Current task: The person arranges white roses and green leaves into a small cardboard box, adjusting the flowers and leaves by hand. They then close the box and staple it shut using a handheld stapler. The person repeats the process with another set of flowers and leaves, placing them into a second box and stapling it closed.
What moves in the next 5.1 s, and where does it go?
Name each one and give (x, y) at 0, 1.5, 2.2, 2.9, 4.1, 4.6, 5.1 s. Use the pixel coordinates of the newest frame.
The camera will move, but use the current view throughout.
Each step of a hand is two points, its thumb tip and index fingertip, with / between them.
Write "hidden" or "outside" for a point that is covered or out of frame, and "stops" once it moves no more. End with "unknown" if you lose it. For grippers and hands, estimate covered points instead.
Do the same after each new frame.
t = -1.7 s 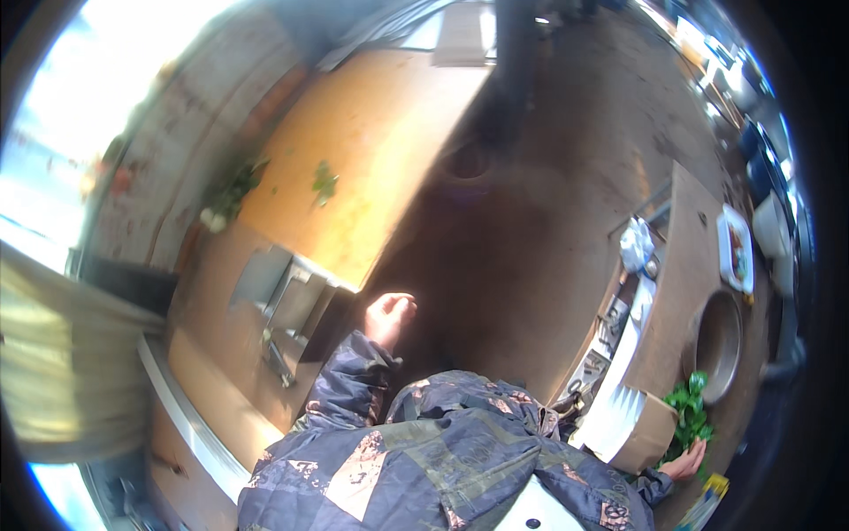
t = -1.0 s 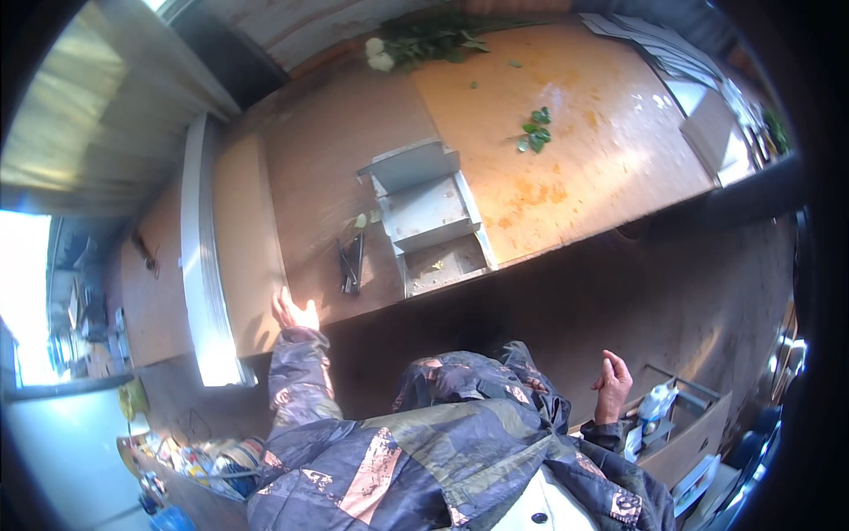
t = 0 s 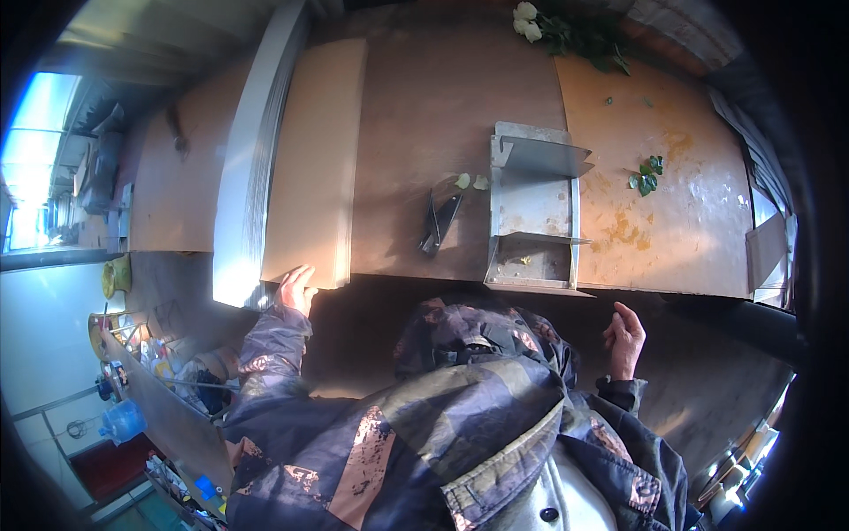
brown cardboard sheet: (316, 159) (570, 190) (555, 163) (545, 190) (540, 177) (540, 164) (540, 164)
left hand: (312, 289)/(310, 265) (642, 309)/(645, 297) (544, 240)/(523, 194) (511, 228)/(519, 217) (494, 214)/(498, 189) (244, 247)/(203, 237) (240, 260)/(214, 240)
right hand: (615, 314)/(614, 304) (616, 209)/(613, 198) (601, 202)/(605, 190) (596, 175)/(593, 167) (599, 148)/(595, 146) (629, 189)/(627, 180) (607, 213)/(598, 199)

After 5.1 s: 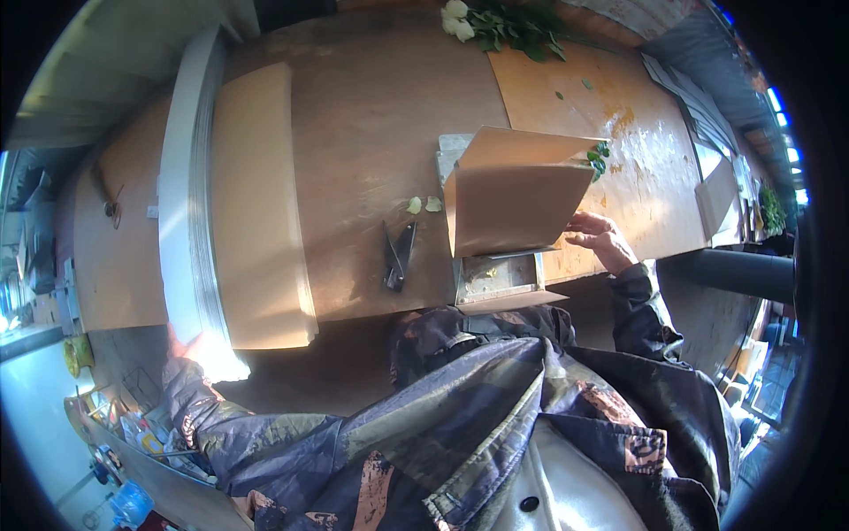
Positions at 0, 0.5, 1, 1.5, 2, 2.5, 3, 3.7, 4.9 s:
brown cardboard sheet: (515, 192) (496, 214) (499, 221) (530, 230) stops
long white cardboard strip: (179, 199) (179, 199) (179, 202) (218, 215) (359, 101) (686, 87) (692, 89) (617, 136) (584, 152)
left hand: (203, 335)/(171, 317) (189, 330)/(163, 317) (186, 343)/(180, 328) (224, 355)/(244, 343) (448, 390)/(354, 294) (575, 288)/(544, 173) (600, 151)/(579, 136) (473, 232)/(469, 237) (499, 280)/(509, 269)
right hand: (578, 233)/(565, 217) (569, 252)/(558, 245) (586, 255)/(580, 244) (623, 227)/(613, 198) (673, 202)/(649, 134) (734, 247)/(747, 194) (767, 198)/(776, 156) (573, 187)/(565, 170) (555, 170)/(547, 161)

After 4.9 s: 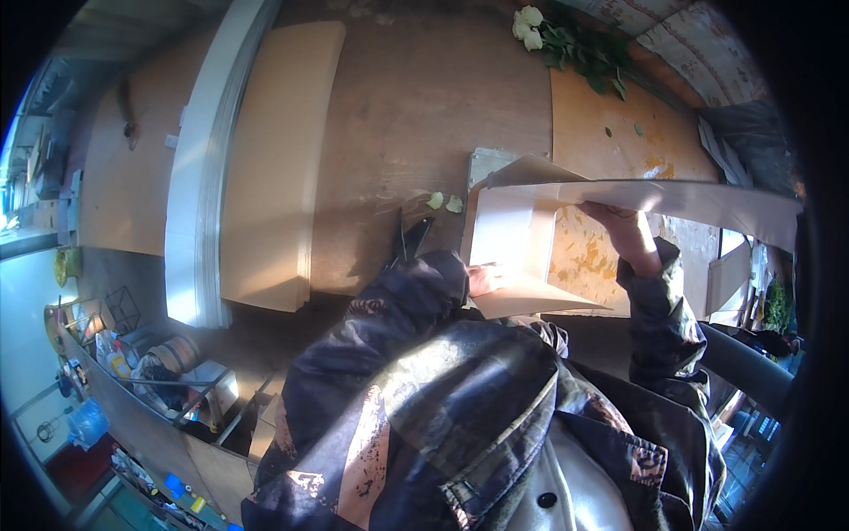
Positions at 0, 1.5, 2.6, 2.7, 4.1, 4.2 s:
long white cardboard strip: (610, 196) (526, 133) (522, 137) (518, 140) (540, 143) (542, 140)
left hand: (495, 289)/(507, 282) (501, 290)/(502, 286) (471, 253)/(459, 243) (464, 259)/(446, 246) (464, 269)/(453, 256) (463, 266)/(452, 255)
right hand: (584, 207)/(579, 196) (553, 257)/(545, 237) (574, 220)/(561, 185) (563, 235)/(548, 215) (481, 271)/(476, 211) (480, 271)/(476, 211)

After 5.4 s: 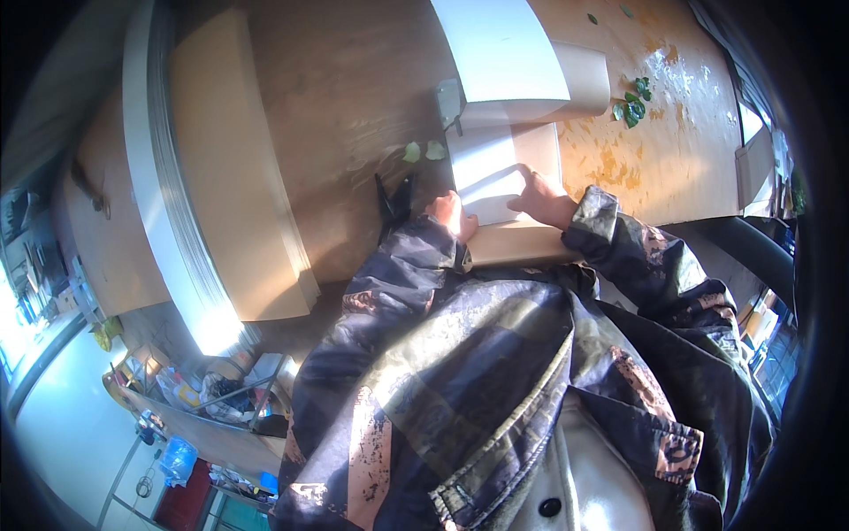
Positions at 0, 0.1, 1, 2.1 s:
long white cardboard strip: (507, 73) (507, 73) (520, 64) (526, 64)
black handheld stapler: (394, 203) (394, 203) (394, 203) (416, 130)
left hand: (473, 216)/(451, 206) (472, 216)/(451, 207) (400, 206)/(416, 187) (417, 150)/(395, 123)
right hand: (507, 201)/(514, 171) (501, 201)/(512, 170) (496, 212)/(464, 148) (493, 216)/(465, 153)

